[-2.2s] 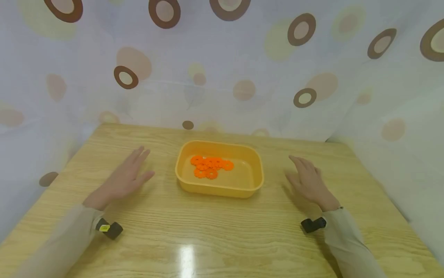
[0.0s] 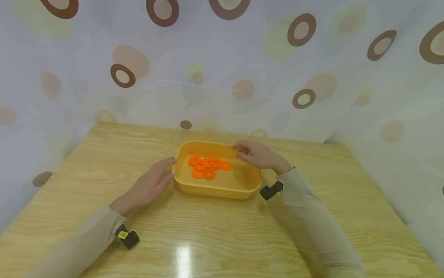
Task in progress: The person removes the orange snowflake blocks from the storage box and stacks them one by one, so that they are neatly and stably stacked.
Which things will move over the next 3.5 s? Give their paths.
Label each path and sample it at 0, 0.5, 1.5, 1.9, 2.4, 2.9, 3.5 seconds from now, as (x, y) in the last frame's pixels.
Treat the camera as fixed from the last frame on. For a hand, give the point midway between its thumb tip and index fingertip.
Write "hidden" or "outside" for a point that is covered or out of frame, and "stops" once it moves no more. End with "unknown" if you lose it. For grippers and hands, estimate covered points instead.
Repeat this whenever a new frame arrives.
right hand: (239, 151) (232, 152) (230, 153) (231, 156) (229, 160) (229, 161) (229, 165)

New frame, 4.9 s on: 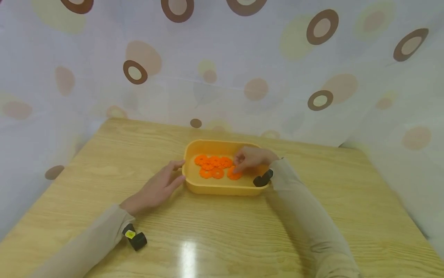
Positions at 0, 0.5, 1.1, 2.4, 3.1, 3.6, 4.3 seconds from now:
orange snowflake block: (234, 173) (230, 154) (237, 149) (253, 153) (272, 157) (284, 162) (283, 178)
right hand: (242, 169) (237, 156) (244, 149) (263, 154) (277, 157) (291, 163) (292, 176)

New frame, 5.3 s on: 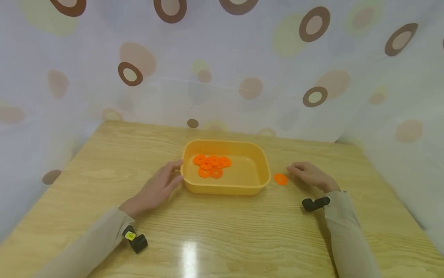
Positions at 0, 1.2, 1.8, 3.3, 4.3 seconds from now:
right hand: (294, 172) (261, 143) (242, 147) (230, 159) (233, 162)

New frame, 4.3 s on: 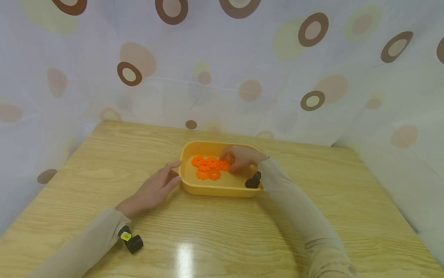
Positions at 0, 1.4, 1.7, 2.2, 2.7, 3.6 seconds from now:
orange snowflake block: (224, 165) (224, 163) (225, 158) (233, 156) (248, 152) (258, 155)
right hand: (231, 164) (228, 163) (228, 158) (237, 157) (251, 153) (260, 157)

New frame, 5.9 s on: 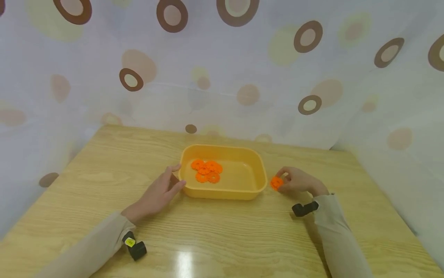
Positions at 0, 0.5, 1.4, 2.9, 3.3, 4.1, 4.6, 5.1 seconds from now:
right hand: (280, 182) (281, 184) (266, 162) (230, 155) (223, 156) (219, 161) (218, 166) (220, 166)

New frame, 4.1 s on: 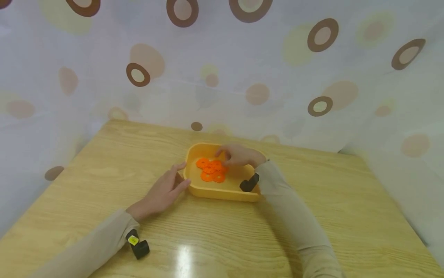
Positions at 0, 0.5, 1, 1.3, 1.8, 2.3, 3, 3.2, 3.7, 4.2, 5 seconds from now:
orange snowflake block: (216, 165) (217, 165) (218, 166) (219, 167) (219, 160) (224, 156) (230, 157) (233, 157) (245, 160) (253, 163) (268, 164)
right hand: (225, 161) (224, 166) (225, 166) (227, 166) (224, 161) (228, 158) (233, 158) (237, 159) (247, 162) (256, 164) (270, 166)

